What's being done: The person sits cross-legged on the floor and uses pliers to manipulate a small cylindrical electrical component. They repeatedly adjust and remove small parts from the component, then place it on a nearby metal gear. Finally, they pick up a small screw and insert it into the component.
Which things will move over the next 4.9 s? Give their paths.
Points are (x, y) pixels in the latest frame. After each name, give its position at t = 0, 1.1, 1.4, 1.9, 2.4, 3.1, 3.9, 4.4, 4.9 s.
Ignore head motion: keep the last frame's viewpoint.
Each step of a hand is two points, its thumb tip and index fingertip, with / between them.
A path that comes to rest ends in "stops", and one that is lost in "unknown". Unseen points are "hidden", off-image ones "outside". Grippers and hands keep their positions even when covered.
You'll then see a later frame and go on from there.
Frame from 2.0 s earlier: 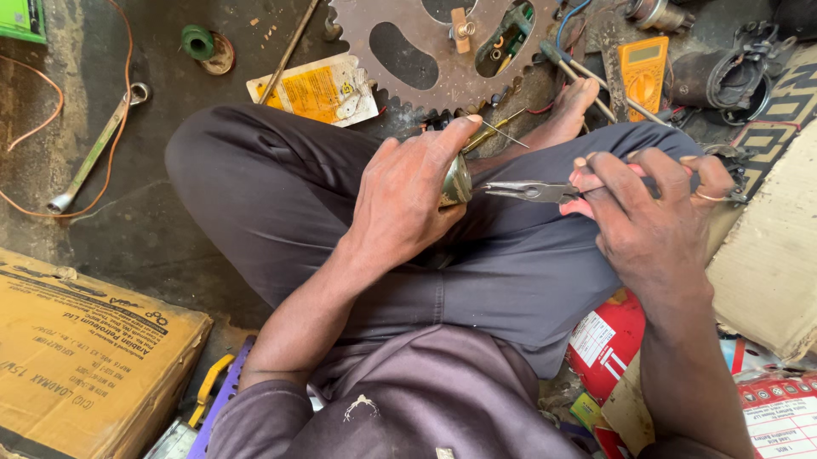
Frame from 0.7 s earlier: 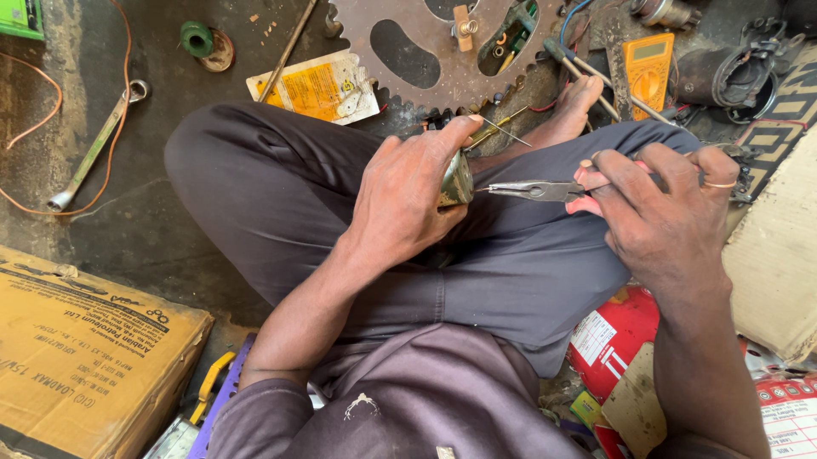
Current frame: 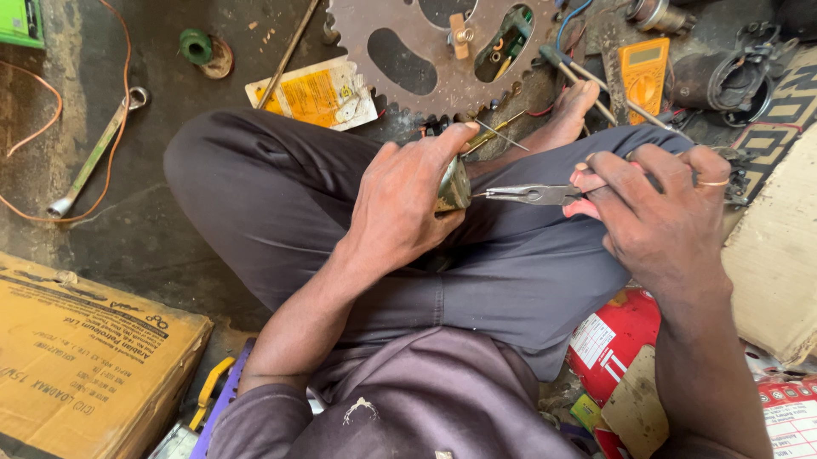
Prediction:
left hand: (457, 205)/(468, 127) (457, 204)/(472, 127) (457, 206)/(471, 129) (457, 210)/(469, 127) (459, 206)/(470, 126) (461, 208)/(473, 132) (456, 208)/(466, 130) (459, 211)/(468, 136) (460, 217)/(475, 147)
right hand: (568, 201)/(585, 174) (570, 207)/(583, 179) (568, 206)/(577, 178) (579, 200)/(601, 168) (567, 206)/(587, 171) (573, 212)/(585, 184) (558, 220)/(603, 197) (559, 206)/(585, 182) (560, 210)/(588, 188)

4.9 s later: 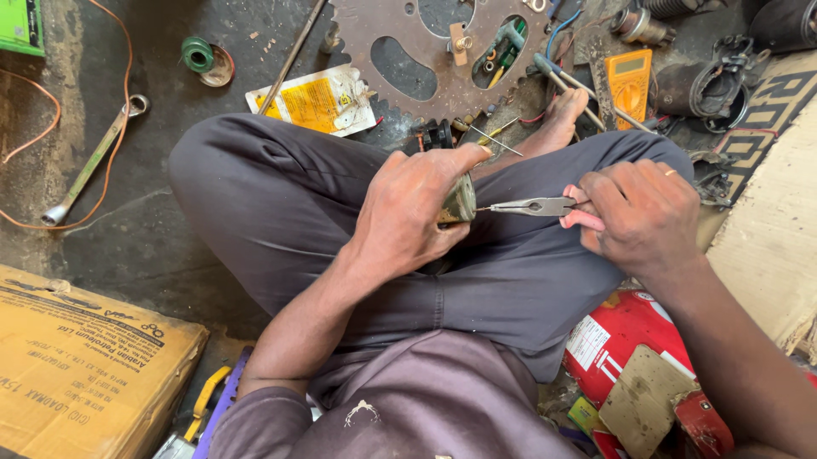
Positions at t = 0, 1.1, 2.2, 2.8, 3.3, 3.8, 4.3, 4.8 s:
green cylindrical metal component: (458, 200) (457, 228) (471, 221) (485, 203) (482, 204) (487, 210) (493, 211) (489, 221)
pink-handled needle-nose pliers: (562, 207) (537, 224) (523, 251) (547, 248) (544, 225) (546, 238) (534, 240) (522, 247)
left hand: (463, 219)/(479, 150) (482, 260)/(485, 233) (484, 268)/(490, 234) (508, 240)/(509, 210) (521, 245)/(509, 201) (520, 265)/(511, 214) (514, 260)/(519, 222) (528, 268)/(509, 230)
right hand: (558, 212)/(585, 191) (536, 222)/(520, 205) (524, 247)/(528, 247) (554, 246)/(570, 211) (544, 225)/(554, 191) (543, 235)/(550, 194) (528, 238)/(541, 217) (532, 256)/(529, 243)

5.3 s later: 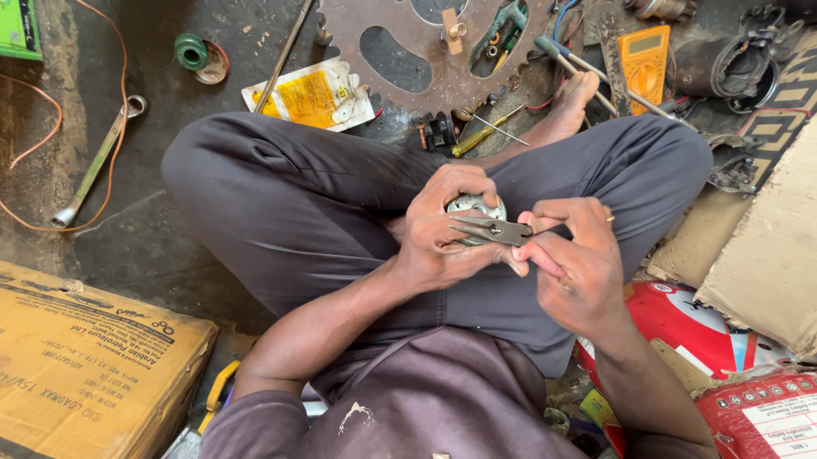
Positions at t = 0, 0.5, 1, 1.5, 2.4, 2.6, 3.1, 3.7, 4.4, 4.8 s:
green cylindrical metal component: (475, 215) (477, 216) (465, 206) (468, 220) (464, 219) (465, 213) (470, 213) (462, 219) (497, 310) (503, 336)
pink-handled needle-nose pliers: (516, 235) (520, 231) (586, 199) (548, 214) (525, 222) (517, 216) (520, 237) (521, 234) (530, 321) (531, 351)
left hand: (517, 256)/(499, 215) (515, 255)/(501, 224) (514, 241)/(504, 217) (503, 257)/(500, 223) (493, 225)/(490, 198) (490, 222)/(486, 203) (513, 248)/(510, 200) (522, 270)/(493, 215) (525, 341)/(516, 307) (524, 370)/(523, 338)
right hand: (527, 250)/(521, 246) (520, 248)/(523, 245) (536, 238)/(536, 223) (552, 252)/(520, 204) (537, 274)/(507, 226) (540, 259)/(520, 231) (525, 253)/(524, 243) (521, 244)/(519, 244) (534, 349)/(531, 332) (536, 374)/(536, 359)

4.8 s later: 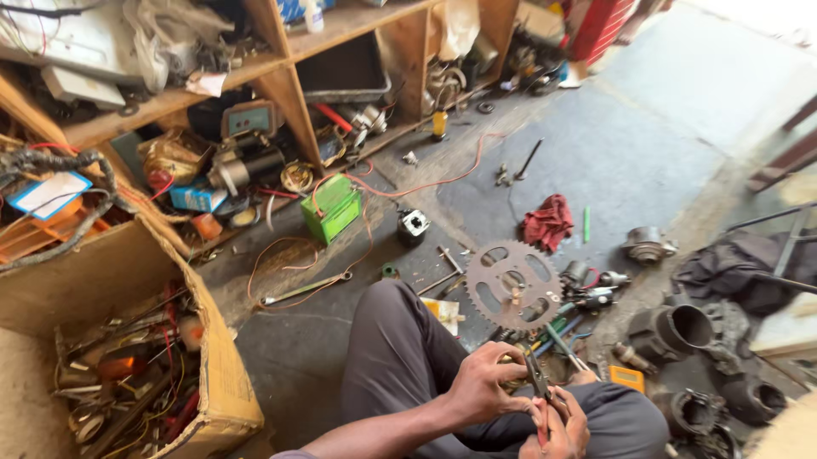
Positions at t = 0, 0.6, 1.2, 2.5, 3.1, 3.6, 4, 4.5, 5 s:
green cylindrical metal component: (511, 372) (498, 382) (463, 278) (426, 242) (471, 225) (477, 226) (476, 231) stops
pink-handled needle-nose pliers: (540, 388) (581, 384) (513, 254) (570, 209) (577, 195) (577, 212) (580, 216) stops
left hand: (532, 407)/(529, 374) (529, 403)/(515, 382) (480, 284)/(482, 268) (428, 239)/(453, 225) (492, 228)/(489, 194) (488, 231)/(490, 204) (486, 241)/(489, 210) (484, 241)/(489, 214) (483, 248)/(489, 218)
right hand: (545, 411)/(545, 395) (556, 393)/(570, 368) (480, 271)/(486, 260) (578, 242)/(577, 221) (588, 209)/(582, 206) (580, 210)/(592, 199) (593, 215)/(602, 205) (594, 214)/(608, 201) (587, 221)/(606, 204)

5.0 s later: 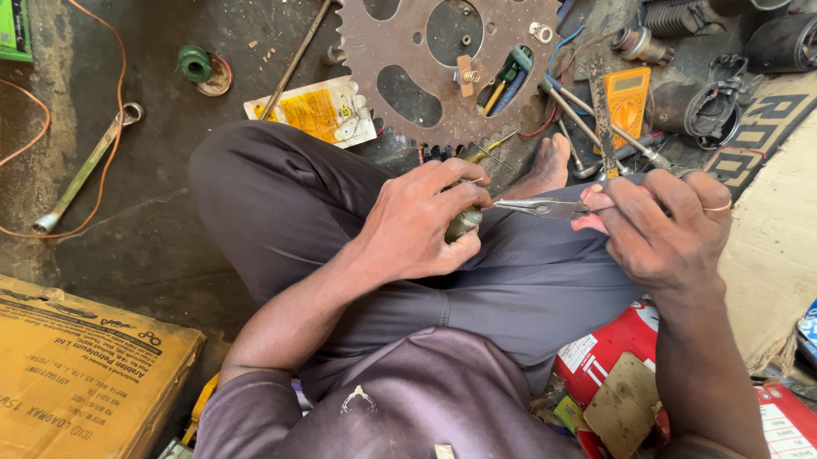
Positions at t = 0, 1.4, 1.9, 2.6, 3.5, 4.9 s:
green cylindrical metal component: (463, 222) (460, 228) (458, 227) (458, 225) (428, 192) (462, 221)
pink-handled needle-nose pliers: (572, 210) (572, 216) (572, 221) (562, 224) (588, 227) (538, 214)
left hand: (469, 233)/(479, 203) (467, 245)/(478, 223) (468, 245)/(481, 223) (471, 243)/(485, 217) (478, 186)/(448, 172) (505, 262)/(478, 217)
right hand: (574, 214)/(594, 199) (585, 198)/(597, 190) (575, 223)/(604, 205) (591, 242)/(578, 237) (554, 232)/(558, 241) (491, 216)/(503, 201)

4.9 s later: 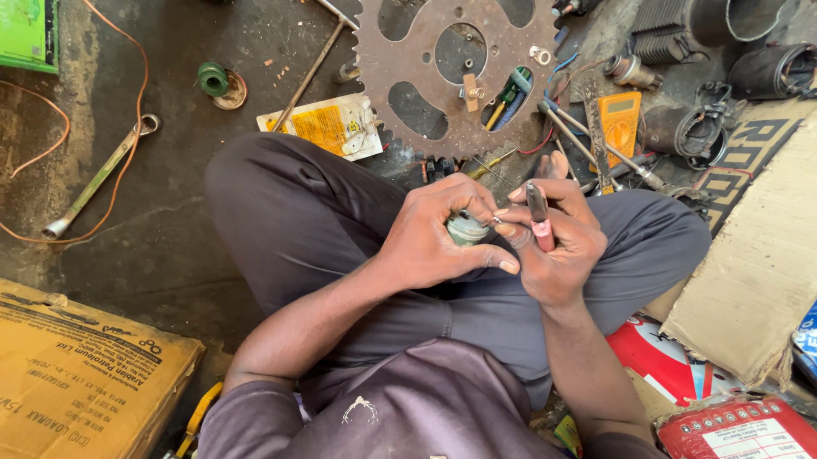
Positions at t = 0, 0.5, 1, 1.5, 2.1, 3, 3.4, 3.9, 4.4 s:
green cylindrical metal component: (467, 227) (473, 232) (454, 214) (437, 203) (440, 200) (447, 205) (443, 199) (449, 198) (450, 199)
pink-handled needle-nose pliers: (540, 222) (522, 214) (551, 217) (501, 235) (505, 233) (537, 214) (505, 245) (508, 245) (512, 246)
left hand: (509, 268)/(482, 224) (505, 272)/(477, 235) (493, 229)/(466, 206) (459, 204)/(451, 183) (463, 194)/(460, 174) (467, 205)/(460, 187) (463, 201)/(474, 170) (468, 199)/(465, 174) (467, 196)/(465, 173)
right hand: (495, 223)/(506, 209) (514, 217)/(526, 229) (542, 284)/(520, 237) (511, 308)/(481, 269) (521, 275)/(502, 237) (582, 258)/(546, 230) (544, 307)/(509, 288) (548, 300)/(521, 288) (551, 303)/(539, 293)

